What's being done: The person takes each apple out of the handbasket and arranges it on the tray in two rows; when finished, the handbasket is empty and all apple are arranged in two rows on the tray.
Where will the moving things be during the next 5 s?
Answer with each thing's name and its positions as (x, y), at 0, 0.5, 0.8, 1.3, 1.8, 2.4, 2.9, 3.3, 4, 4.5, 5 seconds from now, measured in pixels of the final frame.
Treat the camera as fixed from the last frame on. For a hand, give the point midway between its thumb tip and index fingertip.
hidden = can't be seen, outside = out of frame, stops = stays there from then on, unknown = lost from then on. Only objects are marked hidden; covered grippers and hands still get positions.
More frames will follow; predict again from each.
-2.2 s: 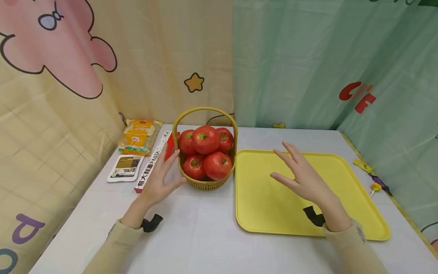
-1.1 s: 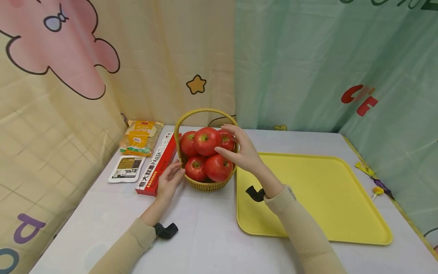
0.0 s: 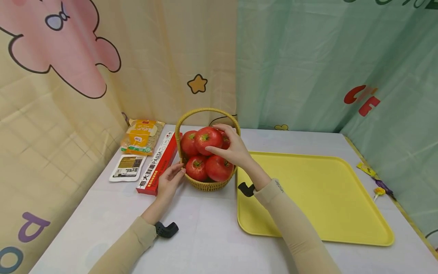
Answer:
red apple: (209, 141) (209, 140) (209, 140) (209, 140) (208, 140) (209, 140) (228, 135) (260, 134) (253, 151) (251, 155) (250, 157)
right hand: (208, 137) (205, 137) (203, 137) (201, 138) (201, 139) (201, 138) (224, 133) (258, 130) (250, 149) (248, 150) (263, 139)

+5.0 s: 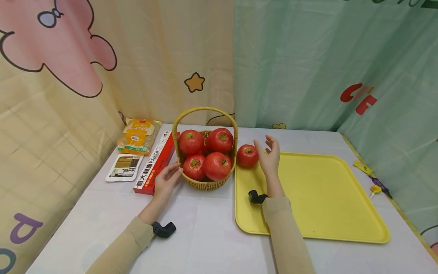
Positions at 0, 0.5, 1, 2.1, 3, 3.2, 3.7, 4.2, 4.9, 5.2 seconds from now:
red apple: (217, 166) (217, 166) (217, 166) (217, 166) (217, 167) (217, 167) (217, 166) (217, 165) (221, 165) (244, 156)
right hand: (260, 138) (247, 136) (230, 149) (219, 158) (217, 161) (217, 161) (215, 163) (215, 163) (218, 163) (241, 155)

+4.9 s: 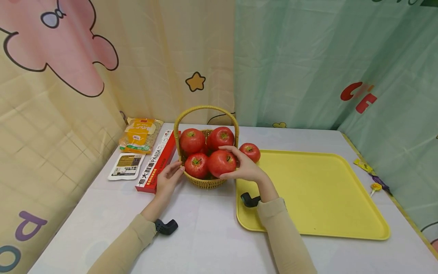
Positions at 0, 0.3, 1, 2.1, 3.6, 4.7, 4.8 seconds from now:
red apple: (222, 164) (245, 154) (286, 152) (279, 155) stops
right hand: (219, 161) (242, 153) (285, 149) (282, 149) (204, 153) (194, 163) (194, 163)

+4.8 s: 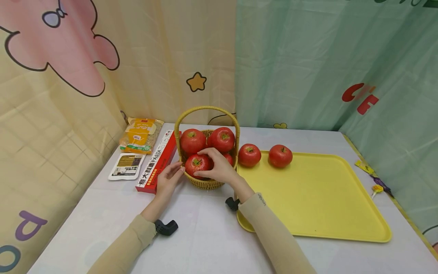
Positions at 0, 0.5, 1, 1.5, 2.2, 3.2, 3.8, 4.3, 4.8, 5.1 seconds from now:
red apple: (198, 166) (198, 166) (198, 165) (198, 166) (198, 166) (245, 153) (312, 151) (314, 157) stops
right hand: (195, 164) (195, 165) (194, 165) (194, 165) (195, 165) (244, 153) (315, 145) (316, 152) (316, 152) (321, 144)

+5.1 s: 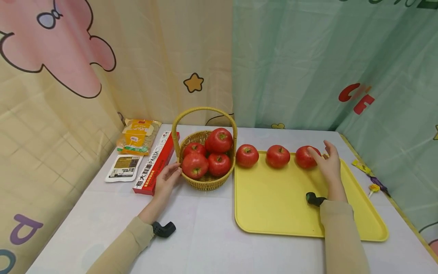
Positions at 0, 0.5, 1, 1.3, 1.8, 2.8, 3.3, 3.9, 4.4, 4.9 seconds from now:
right hand: (318, 144) (283, 122) (221, 131) (204, 140) (197, 151) (194, 158) (191, 161) stops

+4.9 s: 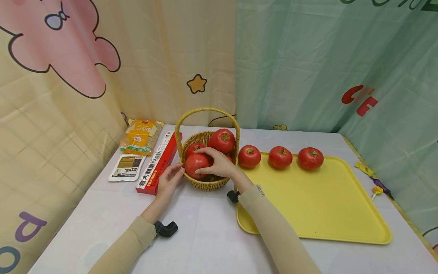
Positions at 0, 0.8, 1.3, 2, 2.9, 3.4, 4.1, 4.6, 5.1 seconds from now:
red apple: (197, 166) (198, 166) (199, 167) (284, 156) (341, 164) (341, 165) (340, 162) stops
right hand: (193, 162) (193, 163) (194, 164) (286, 150) (351, 154) (350, 155) (348, 152) (328, 121) (251, 122)

